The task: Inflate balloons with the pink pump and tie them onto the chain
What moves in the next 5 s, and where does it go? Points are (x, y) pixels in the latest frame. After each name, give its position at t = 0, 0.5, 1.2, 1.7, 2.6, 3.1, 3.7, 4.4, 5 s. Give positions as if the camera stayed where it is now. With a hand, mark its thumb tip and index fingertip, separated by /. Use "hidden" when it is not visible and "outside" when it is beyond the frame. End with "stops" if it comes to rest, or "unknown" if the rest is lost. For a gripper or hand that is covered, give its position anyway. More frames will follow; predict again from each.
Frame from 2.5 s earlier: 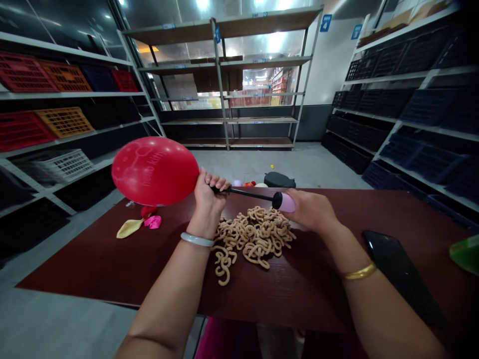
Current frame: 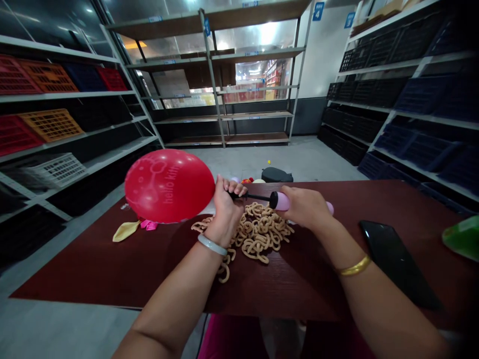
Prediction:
red Hello Kitty balloon: (170, 185) (174, 171) (198, 178) (148, 171) (176, 170) (170, 190) (172, 170) (192, 171) (140, 171)
pink hand pump: (288, 202) (279, 207) (284, 208) (283, 202) (281, 206) (288, 203) (283, 205) (281, 209) (286, 201)
left hand: (222, 173)/(227, 189) (226, 173)/(231, 190) (239, 178)/(243, 195) (205, 168)/(206, 183) (226, 176)/(227, 190) (221, 178)/(223, 191) (223, 176)/(224, 190) (241, 182)/(245, 197) (206, 169)/(211, 183)
right hand: (278, 208)/(283, 198) (270, 210)/(273, 201) (272, 210)/(277, 201) (276, 209)/(281, 201) (272, 211)/(278, 204) (279, 206)/(283, 198) (274, 211)/(280, 204) (267, 213)/(273, 203) (279, 207)/(285, 200)

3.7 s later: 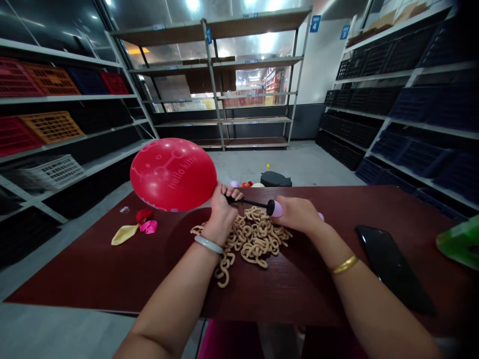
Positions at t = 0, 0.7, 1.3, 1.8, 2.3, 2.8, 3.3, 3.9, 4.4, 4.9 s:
red Hello Kitty balloon: (174, 175) (193, 175) (143, 175) (191, 177) (173, 183) (194, 159) (268, 155) (298, 141) (245, 139) (227, 154)
pink hand pump: (281, 209) (280, 214) (284, 207) (279, 215) (278, 213) (322, 215) (328, 223) stops
left hand: (223, 181)/(224, 194) (241, 187)/(244, 202) (207, 173)/(211, 188) (240, 185)/(245, 202) (224, 183)/(228, 193) (236, 182)/(238, 191) (280, 210)/(274, 223) (268, 191)/(268, 205) (247, 182)/(248, 188) (232, 175)/(233, 180)
right hand: (273, 215)/(278, 209) (266, 218)/(272, 208) (278, 212)/(283, 205) (266, 219)/(271, 208) (268, 217)/(267, 202) (299, 207)/(307, 201) unknown

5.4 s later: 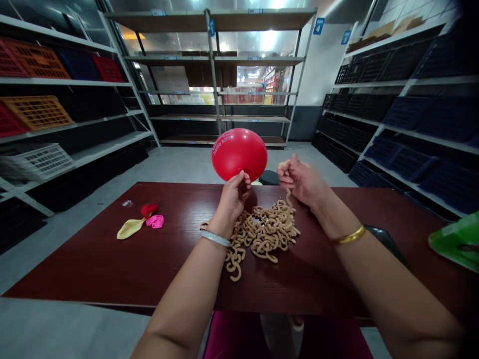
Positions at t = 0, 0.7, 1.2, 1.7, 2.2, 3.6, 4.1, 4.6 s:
red Hello Kitty balloon: (239, 156) (260, 149) (272, 158) (259, 151) (279, 145) (263, 150) (263, 136) (263, 145)
left hand: (246, 173)/(248, 178) (261, 184)/(261, 191) (262, 188)/(259, 191) (270, 191)/(266, 188) (267, 190)/(264, 188) (272, 191)/(277, 196) stops
right hand: (290, 158)/(284, 173) (262, 194)/(259, 198) (248, 164)/(241, 155) (264, 195)/(265, 198) (270, 188)/(264, 190) (279, 188)/(278, 190) (279, 187)/(275, 190) (274, 191)/(273, 187)

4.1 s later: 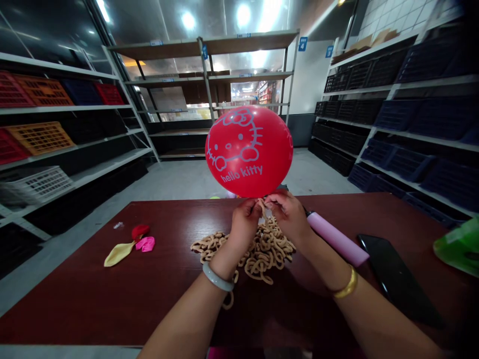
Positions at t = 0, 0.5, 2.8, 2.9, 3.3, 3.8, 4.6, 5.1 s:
pink balloon: (145, 244) (145, 244) (145, 244) (145, 244) (144, 249) (192, 233) (271, 206) (278, 209)
left hand: (262, 204)/(267, 206) (262, 206)/(266, 209) (240, 196)/(245, 190) (231, 191)/(237, 183) (217, 186)/(224, 179) (209, 183)/(211, 175) (273, 214)/(271, 215) (279, 220)/(281, 221)

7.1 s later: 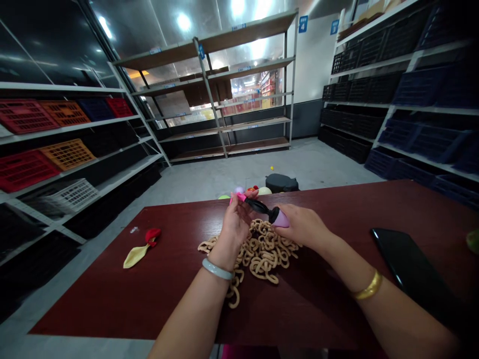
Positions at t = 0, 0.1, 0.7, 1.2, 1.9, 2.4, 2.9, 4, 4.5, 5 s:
pink hand pump: (290, 222) (290, 222) (289, 222) (283, 227) (282, 230) (283, 230) (285, 228) (286, 227) (278, 228) (281, 231)
pink balloon: (240, 197) (237, 198) (239, 201) (225, 207) (228, 214) (184, 204) (218, 200) (198, 203) (187, 201) (190, 205)
left hand: (235, 192)/(250, 194) (236, 191)/(250, 195) (254, 198)/(258, 197) (238, 194)/(244, 197) (239, 197)/(248, 211) (206, 189)/(212, 205) (240, 194)/(247, 211) (221, 193)/(232, 207) (209, 189)/(218, 208) (218, 193)/(225, 210)
right hand: (274, 226)/(277, 214) (274, 226)/(276, 215) (274, 227)/(271, 210) (270, 233)/(268, 217) (272, 237)/(266, 217) (276, 237)/(269, 221) (271, 235)/(276, 223) (274, 235)/(279, 223) (266, 238)/(271, 225) (269, 239)/(274, 227)

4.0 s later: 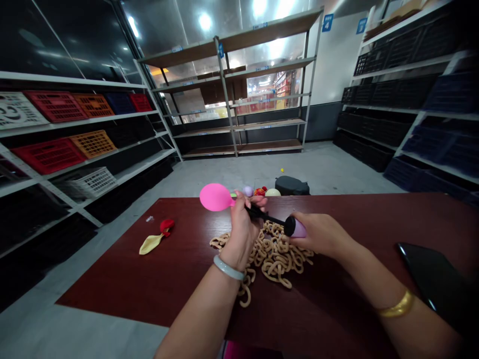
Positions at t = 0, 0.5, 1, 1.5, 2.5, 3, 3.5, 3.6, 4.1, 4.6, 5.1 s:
pink hand pump: (303, 230) (295, 231) (297, 234) (298, 238) (301, 243) (308, 239) (297, 235) (295, 230) (310, 224) (296, 228) (299, 228)
pink balloon: (216, 197) (206, 195) (208, 199) (216, 199) (222, 199) (204, 200) (217, 205) (209, 196) (198, 208) (200, 194) (192, 201)
left hand: (238, 189)/(249, 205) (227, 185)/(234, 204) (235, 189)/(241, 207) (240, 190)/(244, 209) (247, 193)/(250, 211) (234, 192)/(234, 206) (251, 196)/(256, 213) (241, 191)/(244, 208) (234, 192)/(239, 209) (233, 187)/(239, 206) (229, 189)/(236, 207)
right hand: (289, 237)/(294, 226) (281, 240)/(286, 227) (284, 241)/(289, 229) (281, 246)/(286, 232) (283, 248)/(289, 235) (295, 248)/(295, 234) (281, 239)/(289, 229) (280, 235)/(289, 225) (297, 228)/(301, 216) (281, 231)/(289, 222) (287, 234)/(294, 221)

